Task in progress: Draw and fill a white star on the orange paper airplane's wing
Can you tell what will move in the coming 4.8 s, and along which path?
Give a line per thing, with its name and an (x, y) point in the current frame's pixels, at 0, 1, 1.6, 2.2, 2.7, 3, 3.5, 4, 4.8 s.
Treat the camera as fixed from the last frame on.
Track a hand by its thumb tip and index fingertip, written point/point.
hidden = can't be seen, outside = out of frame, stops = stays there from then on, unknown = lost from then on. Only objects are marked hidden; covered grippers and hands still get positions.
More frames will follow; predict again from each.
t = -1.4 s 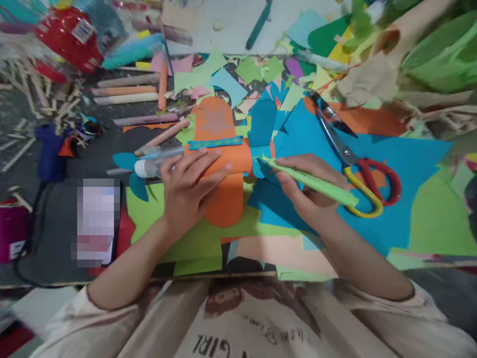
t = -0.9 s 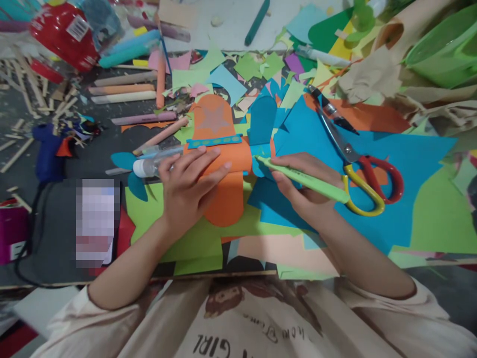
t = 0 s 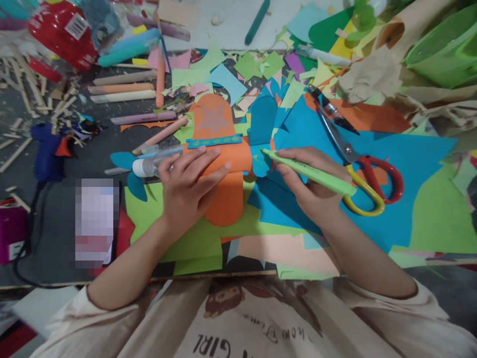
right hand: (277, 169)/(269, 161) (279, 170)/(268, 166) (277, 174)/(272, 166) (279, 170)/(269, 166) (278, 169)/(270, 162) (278, 169)/(268, 165) (274, 175)/(267, 172) (276, 173)/(267, 170) (278, 173)/(270, 169)

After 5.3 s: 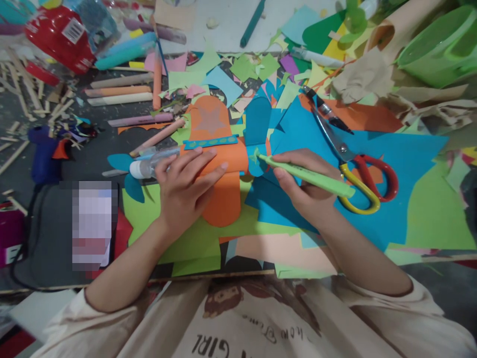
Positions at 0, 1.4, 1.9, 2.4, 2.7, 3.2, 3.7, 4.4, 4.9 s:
light green marker: (307, 174) (314, 176) (314, 176) (325, 176) (321, 164) (298, 171) (296, 178) stops
left hand: (212, 179)/(232, 164) (212, 179)/(231, 167) (213, 179)/(230, 166) (210, 173)/(225, 161) (213, 175)/(223, 154) (216, 182)/(224, 157) stops
right hand: (273, 172)/(266, 167) (276, 172)/(269, 173) (276, 172)/(271, 171) (292, 169)/(289, 159) (276, 154)/(271, 147) (259, 162)/(261, 164) (256, 168)/(258, 172) (258, 166)/(258, 171) (261, 164)/(262, 168)

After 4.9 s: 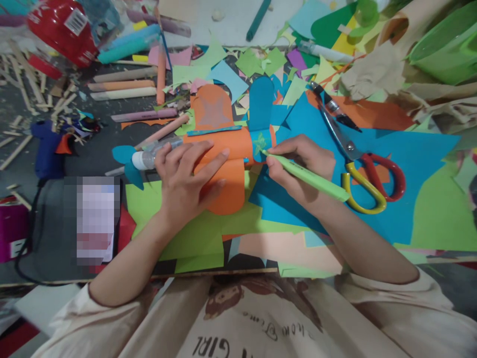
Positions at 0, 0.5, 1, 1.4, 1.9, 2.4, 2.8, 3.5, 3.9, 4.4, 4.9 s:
light green marker: (306, 175) (306, 174) (317, 166) (317, 167) (319, 167) (321, 168) (313, 174) (314, 174) (315, 173) stops
right hand: (267, 161)/(269, 165) (267, 161)/(270, 163) (273, 154)/(277, 158) (273, 154)/(278, 160) (274, 155)/(278, 159) (277, 154)/(280, 158) (271, 161)/(274, 167) (272, 159)/(274, 167) (274, 160)/(277, 167) stops

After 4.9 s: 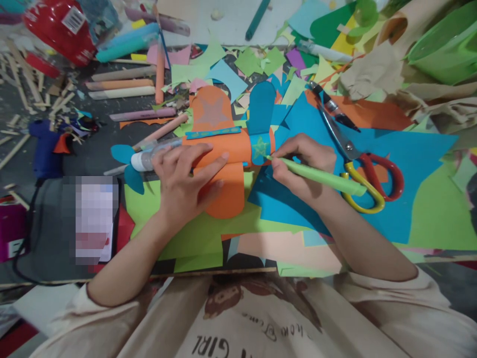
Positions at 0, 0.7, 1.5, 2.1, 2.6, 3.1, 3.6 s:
orange paper and bottle airplane: (215, 149) (234, 153) (242, 127) stops
light green marker: (317, 174) (312, 161) (289, 168) (273, 173) (264, 177) (276, 174) (297, 173)
left hand: (217, 178)/(227, 157) (235, 196)/(248, 177) (234, 195)/(243, 182) (239, 203)/(239, 195) stops
right hand: (273, 161)/(278, 169) (272, 166)/(291, 115) unknown

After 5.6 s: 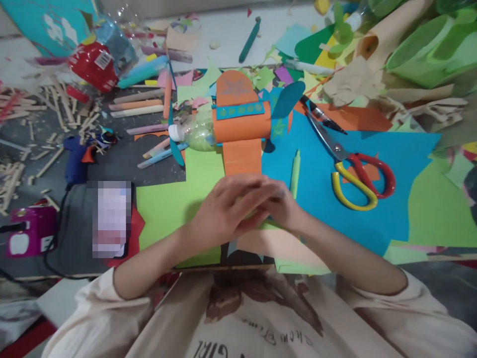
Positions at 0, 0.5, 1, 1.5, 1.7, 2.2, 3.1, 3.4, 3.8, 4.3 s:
pale gray marker: (277, 192) (268, 194) (290, 162) (302, 157) (298, 160) (293, 164) (277, 182) (270, 191) (269, 195) (270, 187)
translucent gray marker cap: hidden (243, 199) (189, 176) (134, 153) stops
left hand: (265, 205)/(275, 188) (237, 200)/(242, 190) (145, 142)/(143, 131) (239, 193)/(249, 185) (242, 199)/(250, 188) (243, 203)/(248, 191) (238, 199)/(247, 193) (239, 201)/(245, 195) (238, 203)/(239, 203) (137, 152)/(134, 149)

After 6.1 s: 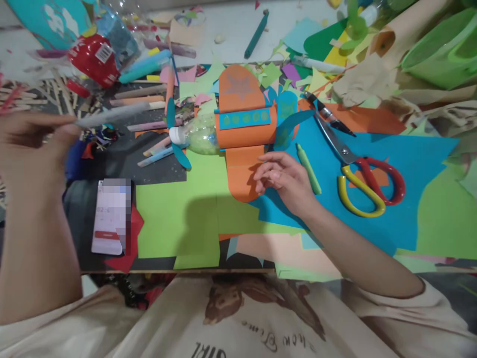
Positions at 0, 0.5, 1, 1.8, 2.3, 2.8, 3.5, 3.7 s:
cream white marker: (153, 105) (146, 106) (256, 187) (267, 194) (332, 168) (302, 166) (260, 175) (262, 175)
right hand: (266, 173)/(260, 162) (264, 170)/(257, 166) (250, 196)/(242, 177) (254, 197)/(251, 199) (337, 154)/(329, 164) (295, 155)/(291, 161) (240, 174)/(242, 176) (243, 172)/(245, 175)

